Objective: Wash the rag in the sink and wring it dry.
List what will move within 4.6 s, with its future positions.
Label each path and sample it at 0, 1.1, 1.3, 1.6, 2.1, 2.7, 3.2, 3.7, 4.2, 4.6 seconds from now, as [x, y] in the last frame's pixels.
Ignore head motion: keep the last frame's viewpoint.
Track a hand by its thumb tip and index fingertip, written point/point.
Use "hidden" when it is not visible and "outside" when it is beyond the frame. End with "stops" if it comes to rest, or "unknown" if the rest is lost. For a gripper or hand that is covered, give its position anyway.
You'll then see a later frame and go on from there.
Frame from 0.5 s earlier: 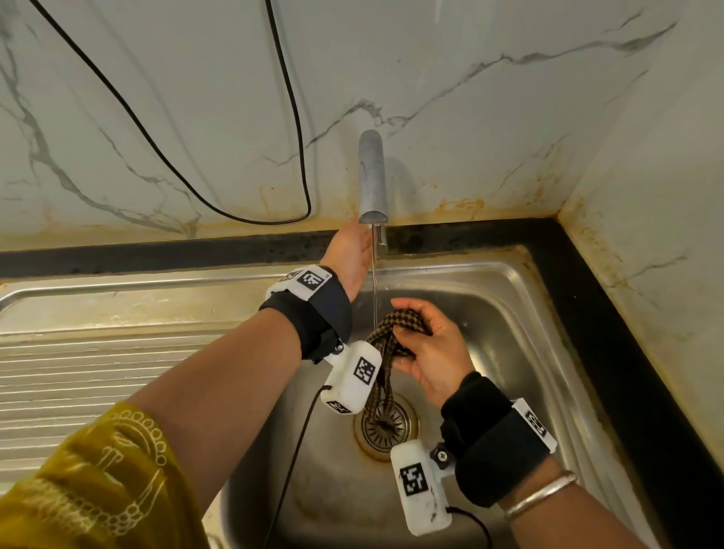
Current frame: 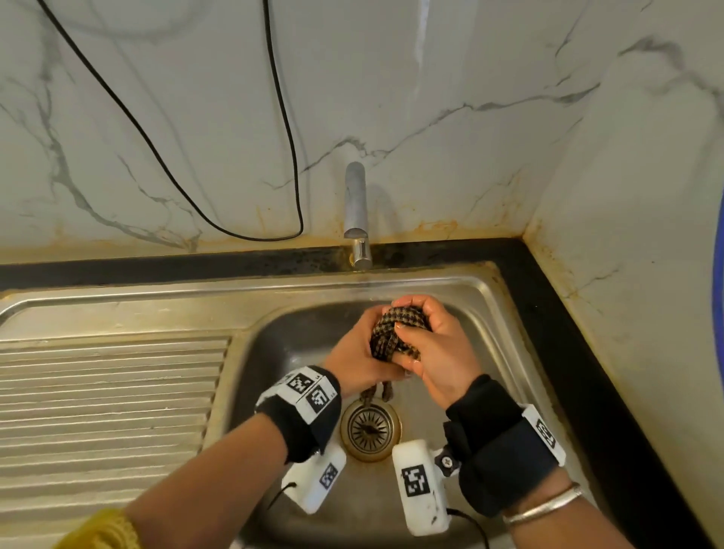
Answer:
brown checkered rag: [396, 334] [419, 441] [418, 448] [388, 436] [394, 391] [373, 408] [420, 392] [433, 419] [406, 456] [392, 456]
left hand: [410, 380]/[400, 316] [431, 423]/[411, 371] [414, 415]/[419, 380] [371, 453]/[386, 404] [356, 455]/[367, 418] [431, 461]/[395, 391] [397, 412]/[369, 366] [430, 399]/[417, 359] [388, 487]/[414, 405] [370, 454]/[388, 406]
right hand: [397, 327]/[394, 304] [417, 498]/[404, 385] [390, 480]/[385, 415] [417, 436]/[416, 404] [413, 392]/[395, 336] [369, 383]/[317, 357] [468, 404]/[450, 361] [395, 462]/[393, 402] [392, 509]/[366, 468] [383, 513]/[377, 482]

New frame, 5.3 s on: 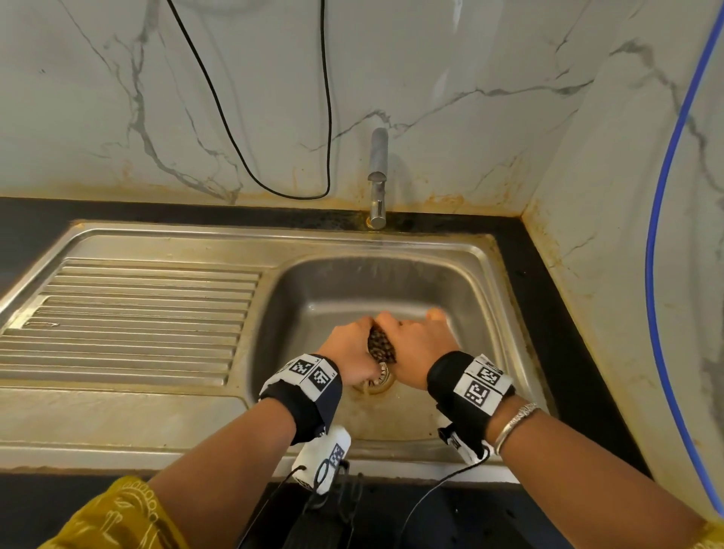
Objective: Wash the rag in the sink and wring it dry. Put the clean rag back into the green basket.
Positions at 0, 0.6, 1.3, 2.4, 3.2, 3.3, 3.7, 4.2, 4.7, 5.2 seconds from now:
brown checkered rag: [380, 344] [395, 347] [375, 339] [400, 317] [181, 368] [67, 399] outside outside outside outside
left hand: [376, 369]/[379, 337] [379, 360]/[396, 324] [367, 351]/[374, 344] [405, 341]/[397, 301] [145, 397]/[121, 388] [12, 414]/[5, 401] outside outside outside outside
right hand: [382, 354]/[378, 324] [388, 382]/[388, 369] [387, 340]/[379, 321] [409, 327]/[412, 288] [246, 339]/[248, 321] [136, 373]/[146, 359] outside outside outside outside

